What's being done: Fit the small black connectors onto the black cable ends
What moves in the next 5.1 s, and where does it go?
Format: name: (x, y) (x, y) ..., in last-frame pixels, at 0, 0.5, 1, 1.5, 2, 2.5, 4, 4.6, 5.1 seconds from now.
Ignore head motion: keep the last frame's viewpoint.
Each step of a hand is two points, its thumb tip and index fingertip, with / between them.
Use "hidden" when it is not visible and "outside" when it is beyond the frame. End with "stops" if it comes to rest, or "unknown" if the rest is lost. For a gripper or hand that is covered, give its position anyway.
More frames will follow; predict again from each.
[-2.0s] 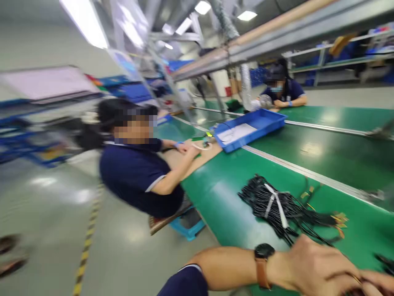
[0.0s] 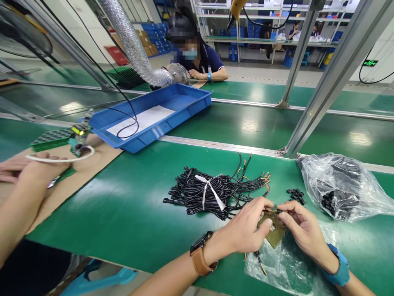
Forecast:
black cable with stripped wire ends: (268, 210) (271, 215) (269, 217) (269, 215) (267, 219) (265, 218) (265, 221) (251, 240) (251, 240)
small black connector: (279, 211) (275, 214) (272, 217) (272, 215) (270, 219) (268, 219) (268, 222) (256, 245) (256, 245)
left hand: (268, 221)/(273, 213) (268, 216)/(270, 217) (264, 217)/(266, 224) (262, 215)/(264, 220) (262, 216)/(264, 225) (262, 217)/(263, 227) (257, 220)/(257, 227) (261, 215)/(260, 225) unknown
right hand: (280, 215)/(277, 212) (276, 219)/(274, 215) (276, 220)/(274, 223) (273, 221)/(271, 222) (272, 224)/(271, 227) (270, 225)/(268, 227) (267, 226)/(266, 228) (295, 195)/(290, 189) (283, 191)/(286, 190)

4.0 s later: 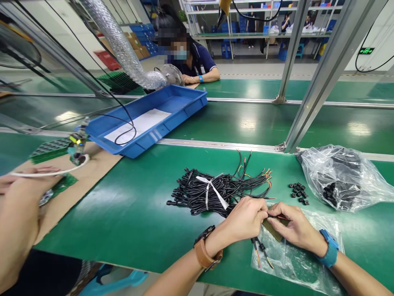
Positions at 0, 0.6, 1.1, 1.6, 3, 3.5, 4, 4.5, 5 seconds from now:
black cable with stripped wire ends: (268, 215) (256, 234) stops
small black connector: (271, 216) (261, 240) stops
right hand: (270, 220)/(270, 222) (296, 189)/(291, 183) (284, 185)/(288, 184) (285, 187)/(288, 186) (282, 208)/(281, 211) (275, 230)/(268, 222) (279, 224)/(273, 221) (277, 225)/(271, 220) (278, 228)/(268, 221)

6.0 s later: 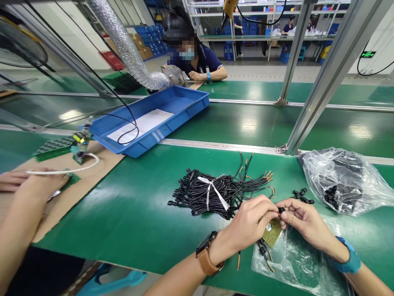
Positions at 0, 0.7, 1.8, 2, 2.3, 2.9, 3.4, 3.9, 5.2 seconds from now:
black cable with stripped wire ends: (276, 212) (276, 212) (271, 214) (269, 214) (270, 213) (272, 213) (271, 213) (268, 210) (266, 208)
small black connector: (281, 210) (282, 211) (280, 214) (280, 214) (280, 213) (276, 213) (275, 213) (274, 209) (270, 208)
left hand: (275, 212)/(277, 217) (273, 212)/(276, 218) (272, 214)/(272, 220) (271, 213)/(270, 219) (272, 213)/(271, 219) (268, 211)/(268, 215) (267, 211)/(265, 216) (264, 210)/(268, 212) (261, 205)/(263, 211)
right hand: (281, 214)/(275, 210) (283, 215)/(276, 212) (281, 217)/(275, 213) (279, 219)/(274, 215) (279, 218)/(273, 214) (279, 217)/(272, 213) (276, 217)/(269, 213) (279, 215)/(276, 211) (272, 213)/(269, 211)

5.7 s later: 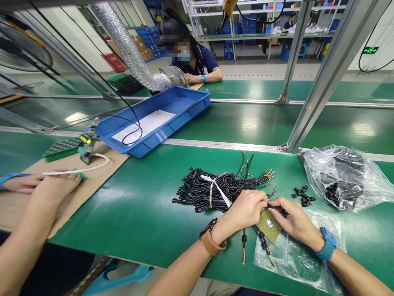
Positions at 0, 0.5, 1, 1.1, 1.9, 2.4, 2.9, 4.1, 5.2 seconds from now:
black cable with stripped wire ends: (267, 206) (256, 231) (256, 231) (256, 231) (256, 231) hidden hidden hidden hidden
small black connector: (271, 206) (262, 237) (262, 237) (262, 237) (262, 237) (262, 237) (262, 237) (262, 237) hidden
black cable with stripped wire ends: hidden (265, 196) (268, 195) (269, 194) (267, 212) (269, 213) (267, 212) (268, 214) hidden
left hand: (263, 204)/(267, 209) (257, 210)/(262, 216) (251, 204)/(260, 204) (255, 201)/(262, 202) (259, 209)/(256, 214) (261, 211)/(261, 214) (256, 213)/(257, 217) (263, 211)/(260, 213) (288, 237)/(286, 242)
right hand: (271, 211)/(267, 209) (293, 198)/(293, 196) (290, 197)/(291, 197) (290, 199)/(290, 198) (283, 228)/(279, 226) (285, 221)/(279, 218) (280, 226)/(274, 223) (279, 228)/(274, 225) (288, 205)/(281, 197)

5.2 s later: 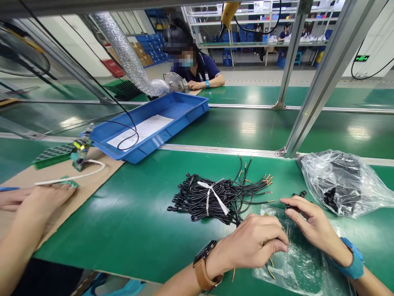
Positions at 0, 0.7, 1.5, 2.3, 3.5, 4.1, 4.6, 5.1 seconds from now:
black cable with stripped wire ends: hidden (275, 220) (272, 217) (274, 216) hidden hidden (270, 213) (270, 217)
small black connector: (288, 206) (282, 220) (280, 218) (278, 217) hidden hidden (274, 215) (274, 218)
left hand: (287, 246)/(286, 252) (275, 220)/(276, 227) (273, 220)/(274, 224) (272, 217)/(272, 223) unknown
right hand: (287, 211)/(280, 204) (282, 224)/(274, 220) stops

